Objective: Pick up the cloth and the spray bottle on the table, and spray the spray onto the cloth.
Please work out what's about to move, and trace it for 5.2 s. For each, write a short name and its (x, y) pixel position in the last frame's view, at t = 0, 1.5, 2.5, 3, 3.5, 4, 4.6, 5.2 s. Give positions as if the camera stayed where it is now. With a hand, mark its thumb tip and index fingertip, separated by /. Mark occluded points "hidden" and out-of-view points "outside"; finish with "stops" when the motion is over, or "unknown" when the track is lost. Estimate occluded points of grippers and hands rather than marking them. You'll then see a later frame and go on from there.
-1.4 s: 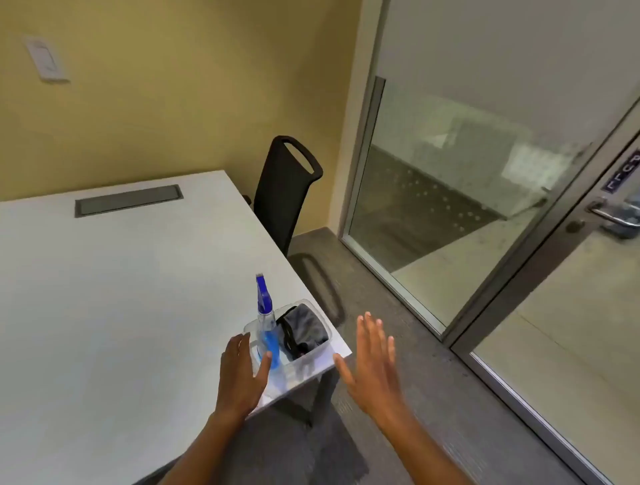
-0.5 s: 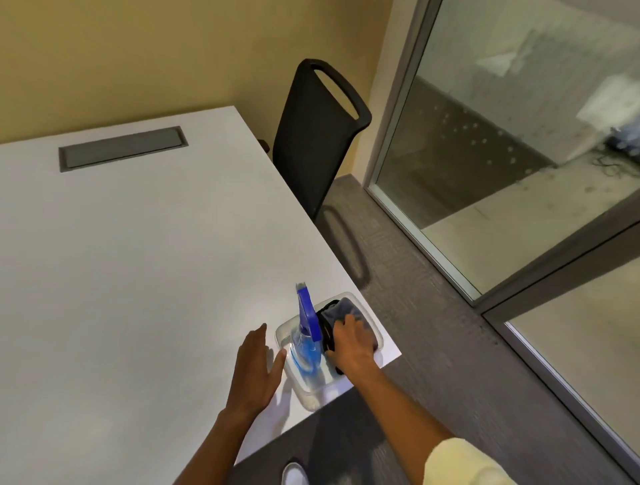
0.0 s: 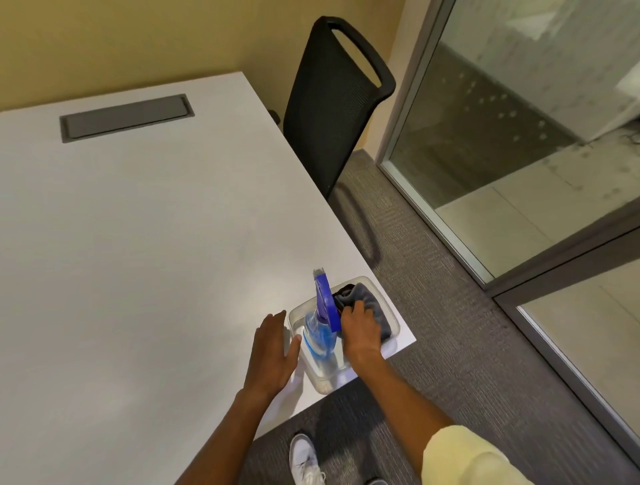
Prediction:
grey cloth with orange side and black trim: (362, 311) (442, 338) (531, 442) (462, 415) (395, 410) (369, 409) (360, 373) (414, 354)
blue spray bottle: (322, 324) (322, 324) (322, 324) (322, 324) (322, 324) (321, 320) (352, 281) (602, 261)
left hand: (301, 334)/(284, 310) (395, 394)/(385, 396) (523, 433)/(581, 464) (449, 403)/(486, 421) (359, 393)/(379, 385) (337, 386)/(367, 393) (323, 350)/(357, 357) (393, 325)/(418, 341)
right hand: (350, 336)/(350, 313) (475, 355)/(471, 325) (611, 473)/(600, 440) (565, 374)/(568, 341) (321, 345)/(347, 277) (307, 317)/(323, 302) (348, 280)/(357, 267) outside/(638, 218)

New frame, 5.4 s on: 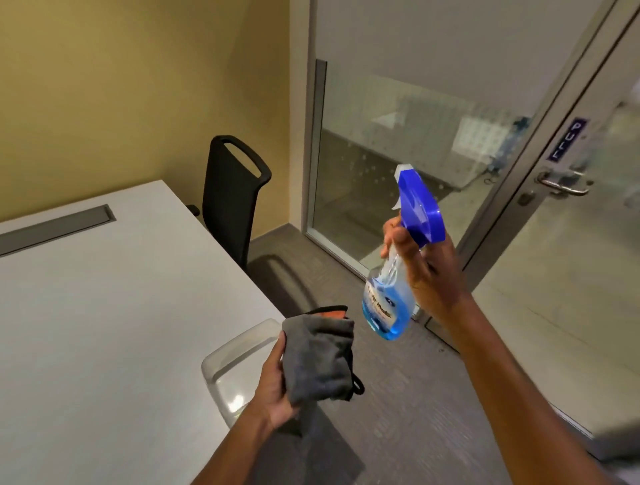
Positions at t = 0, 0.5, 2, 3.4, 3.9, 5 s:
grey cloth with orange side and black trim: (319, 356) (369, 321) (408, 322) (197, 350) (78, 398) (22, 392)
blue spray bottle: (400, 260) (478, 394) (505, 430) (265, 433) (129, 456) (99, 447)
left hand: (289, 334)/(320, 344) (346, 298)/(368, 306) (380, 300)/(403, 307) (155, 349)/(195, 334) (14, 415)/(76, 378) outside/(9, 377)
right hand: (400, 221)/(388, 232) (459, 345)/(446, 321) (472, 394)/(465, 396) (244, 414)/(244, 381) (92, 459)/(130, 413) (87, 462)/(125, 395)

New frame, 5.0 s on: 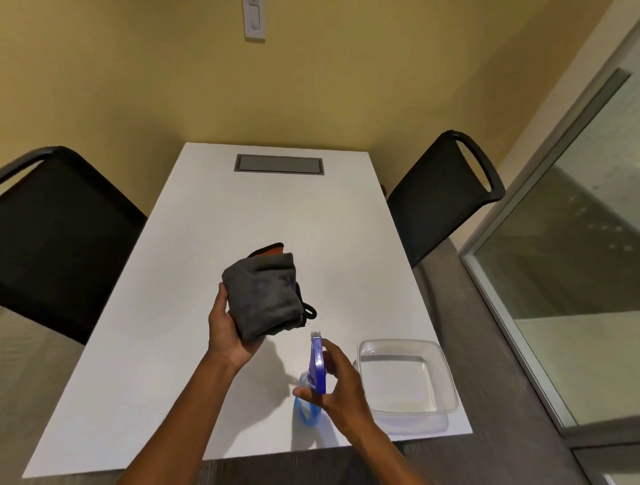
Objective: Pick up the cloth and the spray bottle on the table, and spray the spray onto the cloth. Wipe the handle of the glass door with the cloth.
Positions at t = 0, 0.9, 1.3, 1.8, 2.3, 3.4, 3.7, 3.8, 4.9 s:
grey cloth with orange side and black trim: (264, 294) (498, 272) outside outside outside outside outside outside outside
blue spray bottle: (312, 385) (383, 432) hidden hidden hidden hidden hidden hidden hidden
left hand: (228, 283)/(261, 278) (465, 234)/(504, 248) outside outside outside outside outside outside outside
right hand: (293, 384)/(319, 342) (565, 367)/(560, 334) outside outside outside outside outside outside outside

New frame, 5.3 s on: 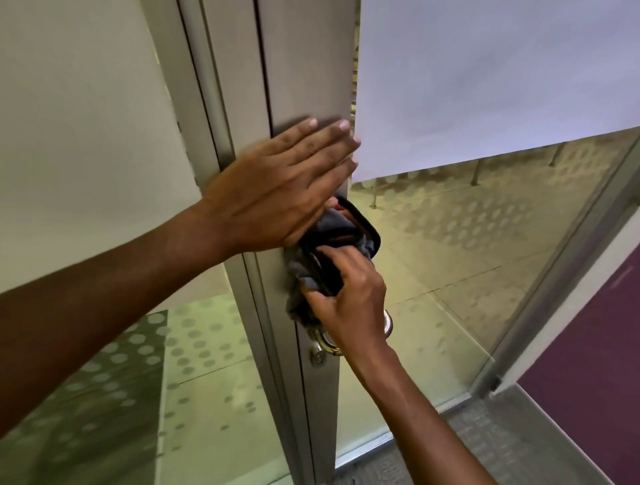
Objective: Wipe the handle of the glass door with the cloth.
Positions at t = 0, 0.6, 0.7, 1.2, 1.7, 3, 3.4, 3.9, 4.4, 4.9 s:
grey cloth with orange side and black trim: (330, 258) (330, 261) (329, 245) (329, 302) (332, 266) (415, 262) (398, 319) (341, 338) (340, 341) (373, 332)
right hand: (305, 284)/(318, 250) (313, 282)/(320, 251) (311, 265)/(317, 231) (316, 326)/(312, 295) (321, 290)/(320, 258) (417, 267)/(416, 250) (402, 350)/(398, 317) (331, 383)/(333, 336) (323, 392)/(318, 342) (379, 366)/(363, 326)

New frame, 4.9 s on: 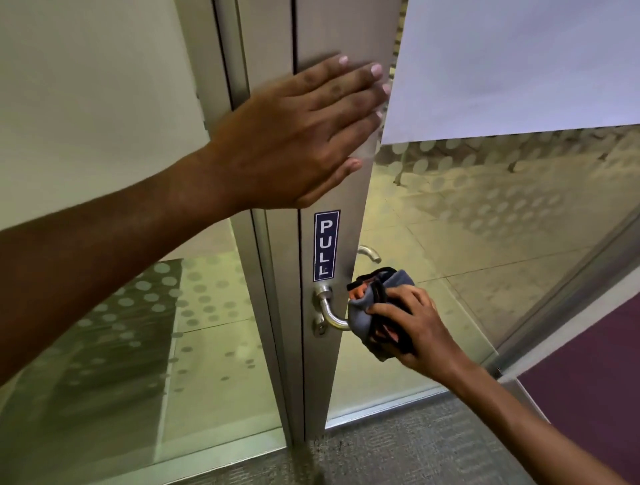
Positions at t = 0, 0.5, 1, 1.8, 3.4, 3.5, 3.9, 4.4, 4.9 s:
grey cloth with orange side and black trim: (380, 311) (334, 313) (390, 309) (343, 319) hidden (321, 322) (381, 324) (336, 322) (338, 323)
right hand: (381, 345)/(370, 304) (303, 365)/(313, 302) (384, 345)/(382, 304) (324, 356)/(327, 317) unknown

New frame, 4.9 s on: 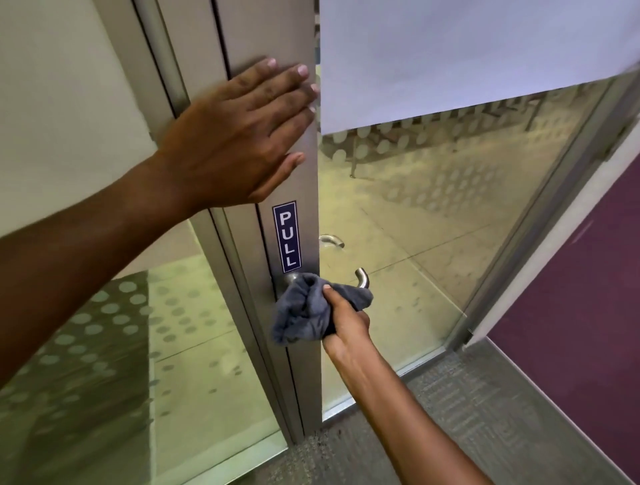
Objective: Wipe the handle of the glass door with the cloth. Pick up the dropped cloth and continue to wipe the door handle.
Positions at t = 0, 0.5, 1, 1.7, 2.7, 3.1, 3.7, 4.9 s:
grey cloth with orange side and black trim: (313, 308) (352, 298) (314, 309) (330, 309) (344, 301) (325, 313) (386, 395) (386, 395)
left hand: (304, 144)/(307, 83) (303, 145)/(304, 84) (301, 140)/(305, 85) (303, 140)/(308, 87) (306, 144)/(307, 88) (305, 145)/(305, 88) (302, 146)/(301, 87) (332, 242)/(331, 168)
right hand: (319, 291)/(325, 299) (352, 268)/(357, 279) (322, 286)/(331, 302) (336, 286)/(350, 292) (299, 325)/(306, 290) (273, 335)/(280, 297) (431, 343)/(429, 340) (423, 317)/(427, 307)

